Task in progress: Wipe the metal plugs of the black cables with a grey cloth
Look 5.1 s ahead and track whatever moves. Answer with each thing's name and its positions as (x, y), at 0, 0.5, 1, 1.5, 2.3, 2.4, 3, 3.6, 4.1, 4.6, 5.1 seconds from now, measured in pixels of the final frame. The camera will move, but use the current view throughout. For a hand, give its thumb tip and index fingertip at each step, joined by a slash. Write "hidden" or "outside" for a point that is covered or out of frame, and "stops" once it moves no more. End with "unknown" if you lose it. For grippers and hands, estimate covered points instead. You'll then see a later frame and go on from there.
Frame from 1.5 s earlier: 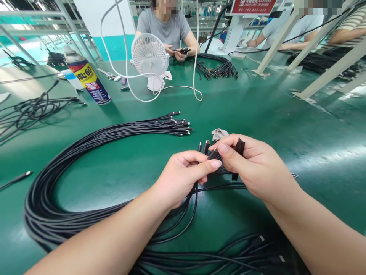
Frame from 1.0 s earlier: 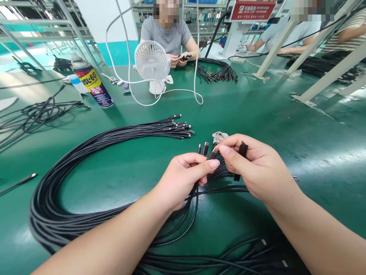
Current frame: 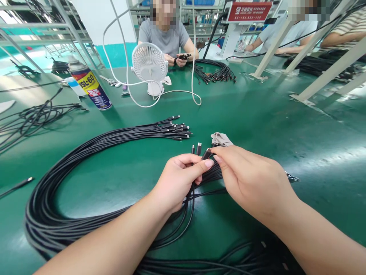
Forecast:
small bunch of black cables with metal plugs: (192, 192) (192, 193) (192, 192) (192, 192) (192, 193) (192, 193) (191, 191) (190, 191) (199, 195) stops
left hand: (220, 161)/(208, 168) (222, 162)/(207, 168) (221, 162)/(205, 168) (219, 161)/(205, 167) (220, 161)/(206, 166) (219, 161)/(206, 167) (217, 154)/(208, 163) (212, 151)/(207, 163) (211, 150)/(218, 172) (222, 159)/(211, 168) (223, 165)/(210, 167)
right hand: (224, 156)/(213, 157) (222, 155)/(213, 156) (225, 156)/(214, 154) (225, 157)/(211, 150) (220, 155)/(212, 153) (221, 156)/(213, 155) (214, 161)/(211, 147) (210, 156)/(209, 146) (216, 142)/(212, 141) (212, 149)/(214, 159) (210, 148)/(212, 158)

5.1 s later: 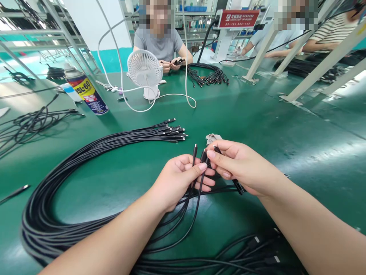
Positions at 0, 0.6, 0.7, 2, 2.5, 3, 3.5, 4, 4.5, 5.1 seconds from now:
small bunch of black cables with metal plugs: (194, 194) (196, 194) (196, 194) (200, 202) (195, 202) (195, 201) (198, 200) (202, 205) (223, 256) hidden
slim black hand tool: (229, 170) (228, 166) (228, 167) (226, 165) (230, 165) (229, 165) (230, 163) (235, 158) hidden hidden
left hand: (215, 165)/(204, 167) (214, 160)/(204, 168) (212, 158)/(205, 167) (224, 171)/(221, 183) (216, 165)/(219, 173) (218, 167)/(216, 177) (218, 169)/(218, 177) (225, 177)/(225, 181) outside/(262, 239) outside/(262, 241)
right hand: (202, 149)/(206, 158) (201, 152)/(210, 160) (201, 152)/(210, 160) (199, 161)/(197, 160) (207, 146)/(212, 158) (204, 149)/(209, 159) (208, 145)/(210, 154) (210, 145)/(217, 151) (208, 144)/(213, 149) (203, 190)/(201, 184)

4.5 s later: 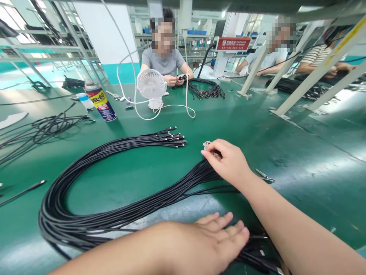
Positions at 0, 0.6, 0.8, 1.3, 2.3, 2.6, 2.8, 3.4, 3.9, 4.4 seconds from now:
left hand: outside/(248, 231) (242, 264)/(250, 236) (245, 265)/(253, 238) (136, 218)/(139, 219) (131, 225)/(146, 211) (131, 229)/(146, 205) (136, 221)/(147, 208) (138, 219)/(145, 216) (147, 224)/(147, 217) (130, 226)/(132, 218)
right hand: (204, 149)/(208, 153) (199, 191)/(198, 185) (200, 190)/(197, 186) (199, 189)/(195, 186) (191, 200)/(184, 198) (191, 197)/(183, 195) (190, 195)/(183, 194) (194, 196)/(189, 193) (197, 198)/(195, 197) (201, 204)/(195, 211)

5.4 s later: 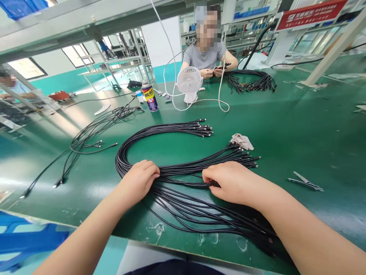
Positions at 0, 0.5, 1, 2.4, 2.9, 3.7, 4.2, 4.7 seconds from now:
small bunch of black cables with metal plugs: (193, 185) (194, 186) (194, 185) (196, 200) (195, 177) (207, 159) (210, 157) (217, 151)
left hand: (157, 172)/(157, 178) (140, 170)/(142, 172) (143, 180)/(147, 181) (151, 185)/(158, 177) (170, 183)/(170, 177) (195, 180)/(192, 179) (210, 167)/(209, 167) unknown
right hand: (215, 185)/(208, 186) (211, 187)/(210, 189) (205, 183)/(209, 186) (206, 201)/(217, 207) (212, 176)/(211, 178) (228, 143)/(223, 143) (224, 145)/(218, 145) (226, 140)/(226, 142)

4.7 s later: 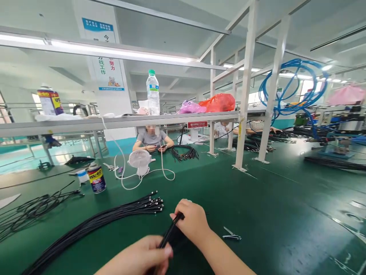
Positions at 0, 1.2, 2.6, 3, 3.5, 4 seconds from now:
small bunch of black cables with metal plugs: (169, 232) (178, 257) (171, 268) (171, 271) (166, 270) (171, 260)
right hand: (175, 216)/(175, 219) (180, 198)/(174, 207) (173, 204)/(170, 216) (167, 217)/(163, 219) (170, 209)/(169, 216) (167, 215)/(166, 219)

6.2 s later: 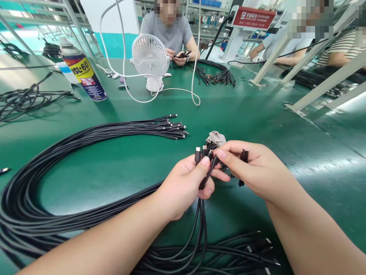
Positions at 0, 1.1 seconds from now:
left hand: (213, 154)/(218, 166) (210, 151)/(216, 156)

